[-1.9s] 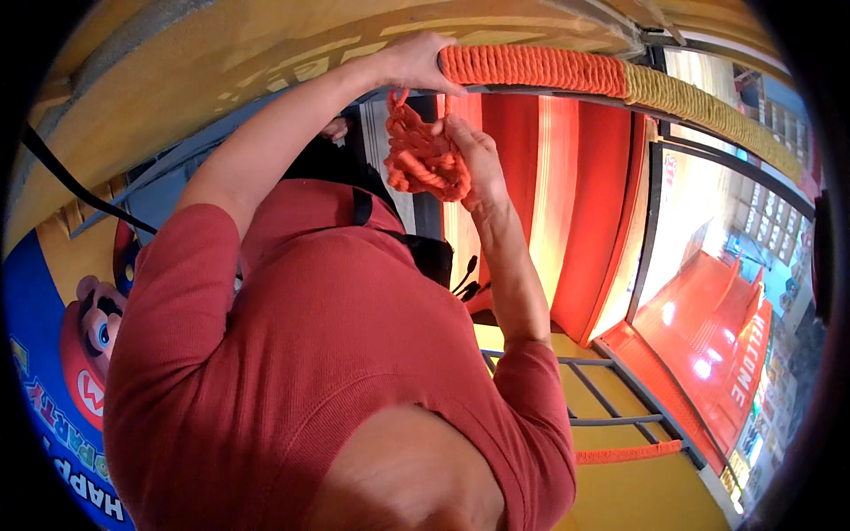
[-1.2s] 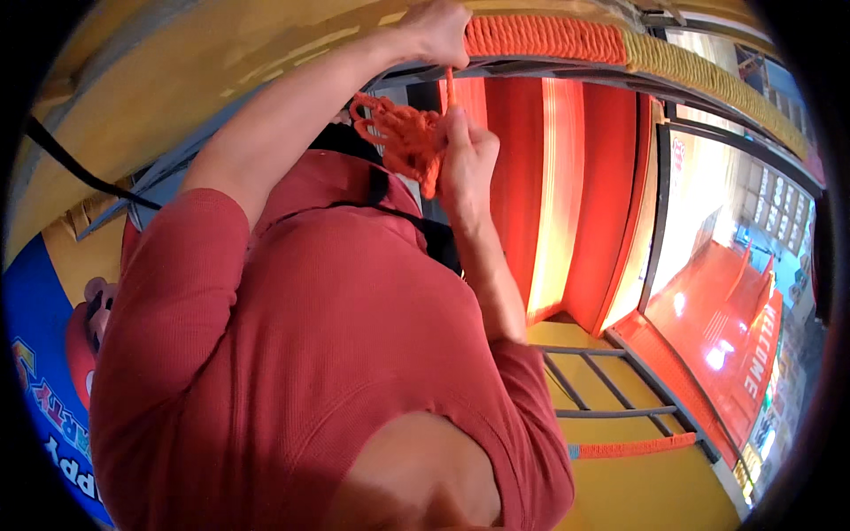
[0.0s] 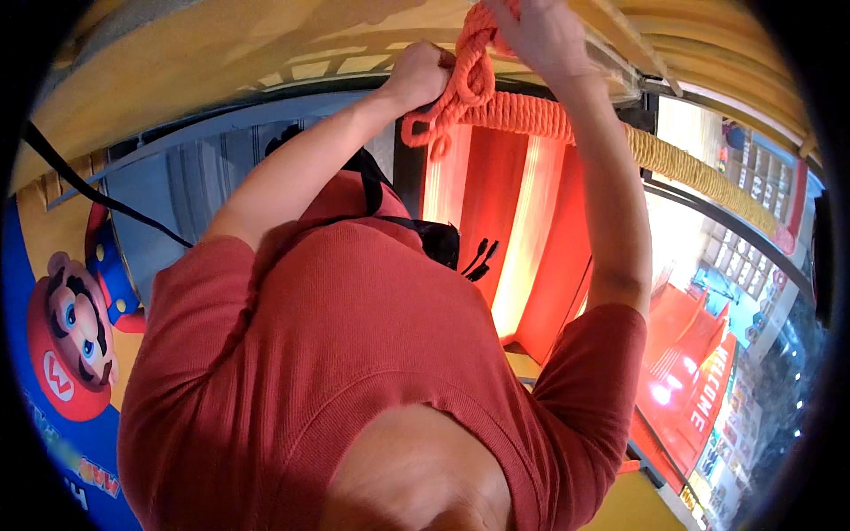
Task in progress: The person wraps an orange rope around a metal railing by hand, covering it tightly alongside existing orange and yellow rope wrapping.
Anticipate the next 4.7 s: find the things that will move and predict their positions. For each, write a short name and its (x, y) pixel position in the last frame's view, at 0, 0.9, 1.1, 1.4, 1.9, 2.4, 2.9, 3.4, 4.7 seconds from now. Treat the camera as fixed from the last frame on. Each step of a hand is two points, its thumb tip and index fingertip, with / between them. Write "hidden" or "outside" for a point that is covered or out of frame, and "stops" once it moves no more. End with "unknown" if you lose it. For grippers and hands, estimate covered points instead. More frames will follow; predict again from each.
orange rope bundle: (467, 73) (446, 115) (442, 127) (450, 142) (423, 124) (441, 138) (427, 133) (430, 143) (451, 137)
left hand: (458, 70)/(456, 65) (477, 69)/(485, 80) (471, 68)/(478, 79) (465, 82)/(467, 95) (446, 93)/(444, 106) (447, 98)/(443, 112) (441, 97)/(442, 111) (450, 105)/(447, 115) (518, 115)/(500, 102)
right hand: (498, 2)/outside (477, 119)/(480, 91) (469, 131)/(468, 115) (481, 156)/(478, 159) (469, 112)/(474, 96) (518, 145)/(514, 150) (478, 127)/(476, 124) (447, 138)/(465, 120) (472, 110)/(475, 118)

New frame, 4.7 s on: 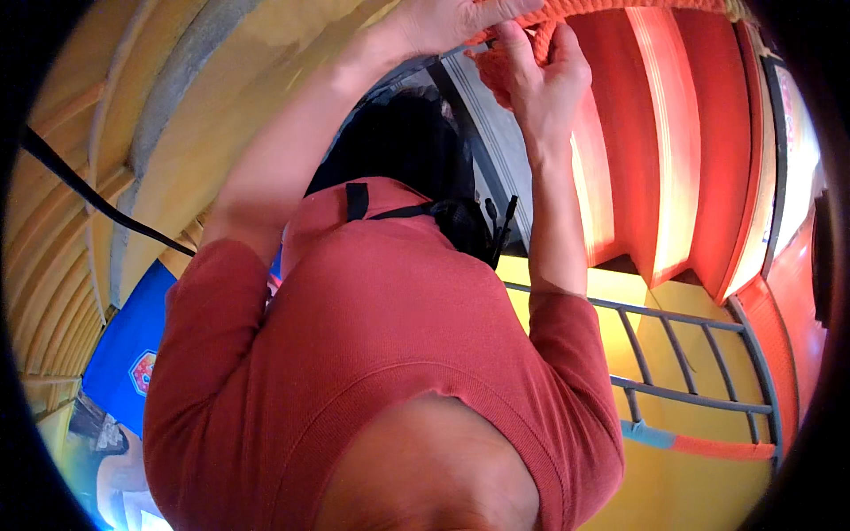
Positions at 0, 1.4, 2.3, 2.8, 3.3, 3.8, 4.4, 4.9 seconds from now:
orange rope bundle: (502, 66) (486, 67) (480, 70) (487, 68) (516, 68) (519, 65) (511, 68) (446, 115)
left hand: (552, 5)/outside (555, 2)/(542, 3) outside/(537, 10) (483, 33)/(489, 19) (495, 35)/(503, 11) (495, 40)/(505, 11) (504, 29)/(515, 19) (557, 35)/outside
right hand: (503, 24)/(522, 30) (560, 25)/(540, 30) (475, 36)/(557, 22) (490, 51)/(522, 38) (507, 51)/(556, 43) (514, 59)/(537, 45) (513, 41)/(534, 36) (491, 59)/(480, 67)

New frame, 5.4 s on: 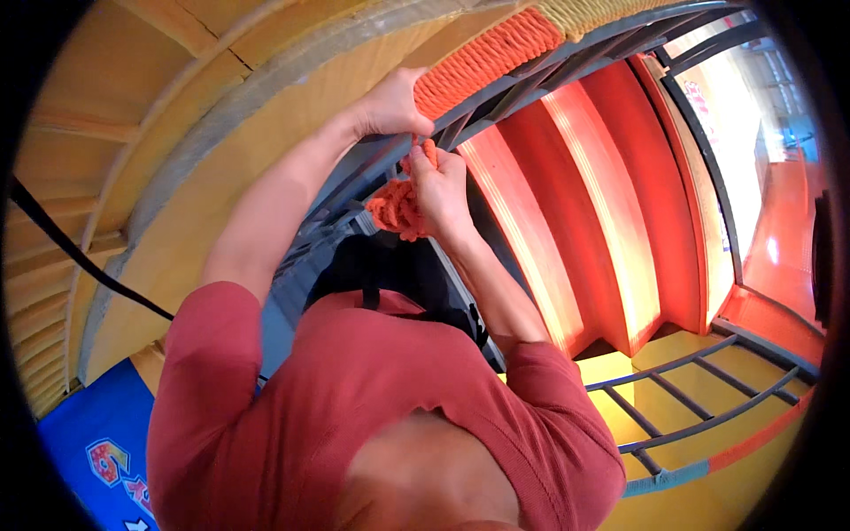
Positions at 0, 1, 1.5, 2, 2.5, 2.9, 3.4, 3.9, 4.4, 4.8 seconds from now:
orange rope bundle: (401, 206) (427, 210) (414, 215) (436, 209) (431, 136) (371, 94) (438, 37) (425, 125) (418, 132) (457, 155)
left hand: (434, 122)/(446, 88) (440, 122)/(415, 99) (439, 133)/(437, 114) (429, 136)/(427, 107) (432, 133)/(427, 117) (424, 119)/(421, 106) (424, 105)/(421, 108) (418, 119)/(432, 99) (416, 111)/(429, 94) (419, 119)/(408, 90)
right hand: (418, 145)/(408, 166) (438, 152)/(432, 172) (443, 149)/(435, 171) (427, 168)/(428, 185) (386, 106)/(389, 85) (342, 23)/(332, 0) outside (426, 72)/(428, 73) (438, 73)/(412, 75) (457, 109)/(449, 112)

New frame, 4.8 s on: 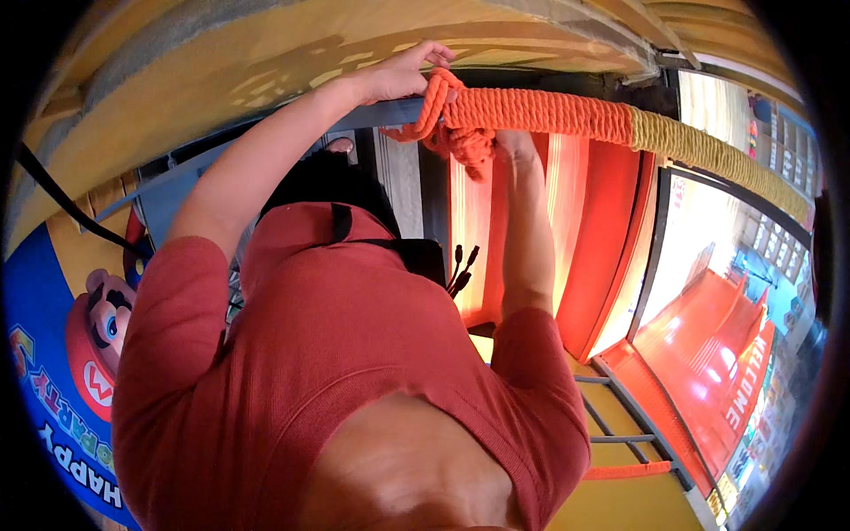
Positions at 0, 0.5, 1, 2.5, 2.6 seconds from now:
orange rope bundle: (458, 135) (496, 193) (452, 211) (432, 186) (430, 182)
left hand: (448, 94)/(452, 57) (456, 95)/(458, 67) (451, 95)/(456, 87) (452, 131)/(447, 98) (446, 129)/(442, 99)
right hand: (484, 97)/(472, 92) (523, 257)/(522, 245) (503, 185)/(514, 169) (469, 159)/(458, 182) (461, 158)/(451, 182)

